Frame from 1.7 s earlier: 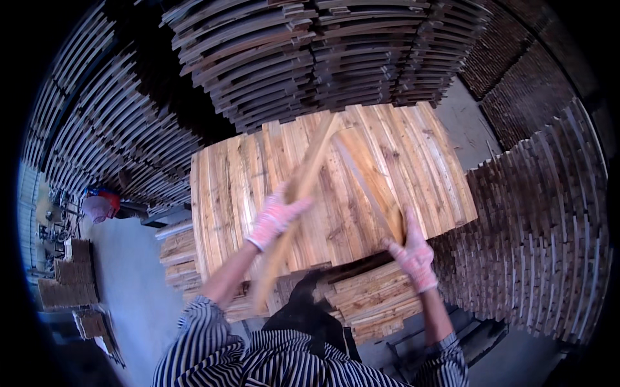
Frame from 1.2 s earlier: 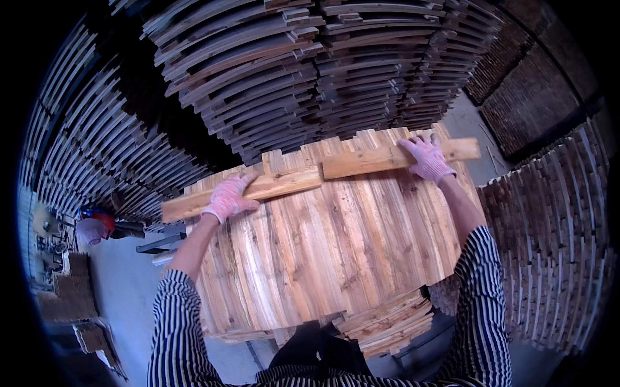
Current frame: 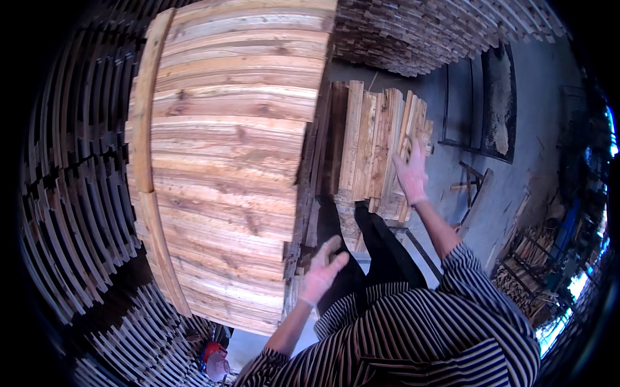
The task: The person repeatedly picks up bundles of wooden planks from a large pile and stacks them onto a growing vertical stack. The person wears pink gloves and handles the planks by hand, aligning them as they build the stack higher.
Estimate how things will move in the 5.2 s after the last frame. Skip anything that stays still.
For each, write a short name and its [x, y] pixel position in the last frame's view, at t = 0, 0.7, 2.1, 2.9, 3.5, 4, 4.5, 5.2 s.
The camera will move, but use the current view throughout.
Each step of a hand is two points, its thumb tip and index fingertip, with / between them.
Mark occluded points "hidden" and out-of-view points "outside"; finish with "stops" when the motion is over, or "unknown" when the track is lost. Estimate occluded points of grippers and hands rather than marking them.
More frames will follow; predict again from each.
reddish wooden plank: hidden [311, 142] [378, 188] [389, 163] [224, 269] [253, 281] [249, 273] [248, 262]
pale wooden plank: hidden hidden [401, 174] [399, 142] [301, 129] [267, 120] [256, 102] [263, 86]
wooden plank: hidden hidden [381, 189] [393, 169] [218, 268] [255, 283] [250, 291] [208, 311]
left hand: [346, 256]/[335, 236] [298, 205]/[304, 197] [392, 229]/[376, 218] [412, 165]/[393, 146] [267, 295]/[226, 283] [272, 295]/[242, 286] [271, 294]/[241, 286] [195, 293]/[191, 306]
right hand: [394, 157]/[411, 136] [329, 183]/[337, 170] [399, 211]/[400, 197] [411, 253]/[424, 184] [360, 139]/[326, 91] [286, 97]/[252, 108] [261, 91]/[242, 97] [395, 152]/[402, 127]

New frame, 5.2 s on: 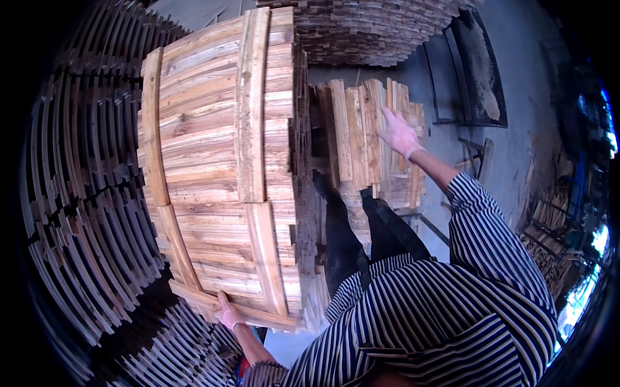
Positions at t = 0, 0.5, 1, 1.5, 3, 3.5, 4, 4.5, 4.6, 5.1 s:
wooden plank: [232, 310] [223, 299] stops
bundle of wide wooden planks: hidden hidden [376, 133] [376, 133] [383, 146] [403, 190] [396, 186] [338, 109] [292, 114] [158, 270]
left hand: [219, 293]/[217, 308] [344, 188]/[331, 190] [346, 170]/[336, 173] [363, 210]/[357, 204] [378, 160]/[375, 170] [415, 221]/[408, 220] [389, 170]/[392, 174] [367, 184]/[339, 167] [339, 203]/[302, 185] [193, 323]/[183, 297]
right hand: [382, 134]/[384, 110] [392, 213]/[399, 197] [364, 188]/[370, 175] [408, 179]/[408, 165] [390, 145]/[385, 143] [415, 179]/[405, 181] [395, 160]/[388, 165] [394, 177]/[365, 140] [367, 193]/[329, 152] [216, 298]/[183, 283]

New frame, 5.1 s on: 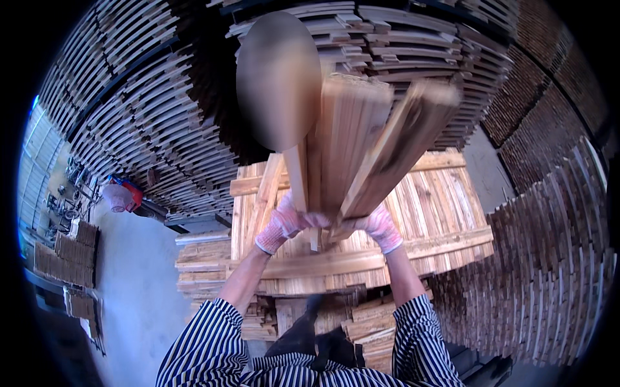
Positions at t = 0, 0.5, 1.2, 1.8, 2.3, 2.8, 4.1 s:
wooden plank: [263, 203] [263, 203] [272, 209] [254, 229] [248, 226] stops
bundle of wide wooden planks: [349, 164] [335, 197] [325, 215] [273, 225] [283, 222] [271, 226] [303, 224]
left hand: [322, 196]/[327, 186] [322, 199]/[312, 203] [284, 216]/[257, 205] [255, 224]/[241, 209] [258, 220]/[250, 199] [250, 221]/[241, 202] [260, 220]/[252, 198]
right hand: [343, 226]/[349, 192] [343, 199]/[350, 190] [308, 223]/[327, 199] [275, 226]/[288, 205] [295, 216]/[313, 199] [348, 209]/[366, 186] [321, 210]/[333, 200]

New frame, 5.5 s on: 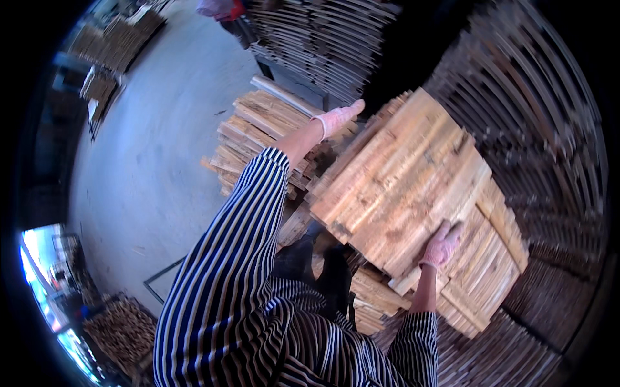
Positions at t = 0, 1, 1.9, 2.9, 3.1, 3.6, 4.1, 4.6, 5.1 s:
light narrow wooden plank: [446, 232] [451, 222] [469, 217] [506, 345] [516, 347] [513, 316] [515, 312] [464, 360] [457, 342]
left hand: [371, 109]/[365, 116] [322, 184]/[323, 194] [326, 171]/[329, 171] [490, 287]/[501, 278] [487, 292]/[500, 283] [490, 285]/[501, 277] [491, 286]/[501, 281] [494, 286]/[503, 281] [499, 307]/[502, 301]
right hand: [453, 226]/[467, 228] [459, 230]/[475, 230] [447, 227]/[467, 232] [505, 327]/[502, 326] [506, 343]/[510, 343] [502, 307]/[506, 302] [507, 297]/[509, 293] [459, 352]/[456, 350] [455, 325]/[448, 326]

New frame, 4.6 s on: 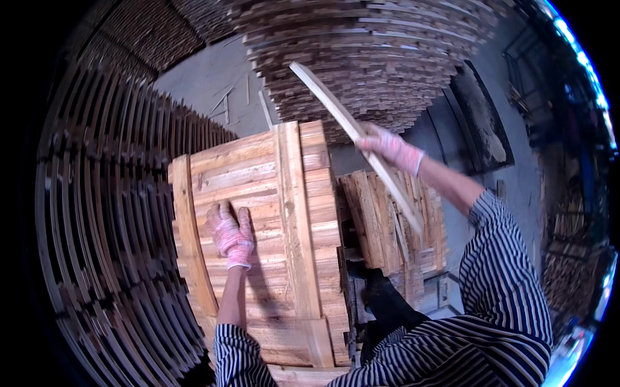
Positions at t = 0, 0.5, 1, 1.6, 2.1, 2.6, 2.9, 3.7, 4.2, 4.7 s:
light narrow wooden plank: [360, 143] [330, 200] [340, 196] [265, 72] [287, 167] [267, 269] [274, 336] [273, 335] [273, 333] [277, 342]
left hand: [242, 210]/[225, 200] [248, 132]/[241, 129] [248, 134]/[235, 130] [232, 141]/[223, 135] [227, 166]/[202, 163] outside outside/[283, 385] outside/[283, 382] outside/[270, 385] outside/[326, 378]
right hand: [354, 143]/[355, 123] [331, 196]/[341, 175] [337, 180]/[347, 165] [279, 81]/[276, 66] [268, 141]/[267, 158] [253, 283]/[252, 268] [273, 350]/[248, 337] [266, 349]/[247, 337] [270, 345]/[251, 328] [271, 351]/[253, 336]

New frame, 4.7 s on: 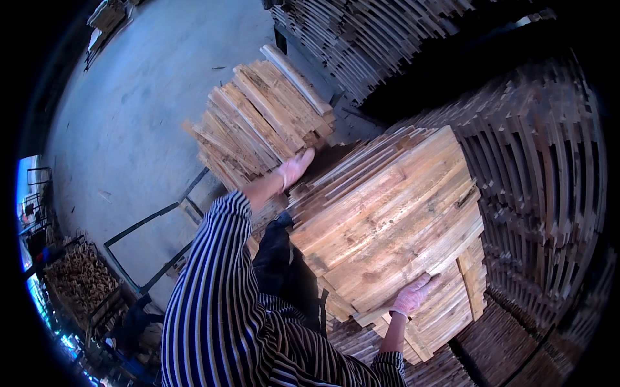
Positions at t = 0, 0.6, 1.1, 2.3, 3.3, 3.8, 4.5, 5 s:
light narrow wooden plank: [421, 279] [504, 178] [367, 119] [422, 270] [423, 261] stops
bundle of narrow wooden planks: hidden hidden hidden hidden [308, 323] [308, 323] [307, 320] [314, 343]
left hand: [312, 154]/[308, 150] [302, 196]/[313, 204] [306, 199]/[314, 204] [390, 179]/[379, 168] [392, 148]/[374, 135] [305, 262]/[299, 251] [289, 308]/[294, 299] [287, 336]/[304, 321]
right hand: [428, 276]/[441, 276] [498, 208]/[531, 189] [339, 123]/[334, 117] [430, 274]/[438, 269] [422, 268]/[431, 262] [293, 311]/[287, 317] [299, 311]/[286, 308] [293, 334]/[294, 323]

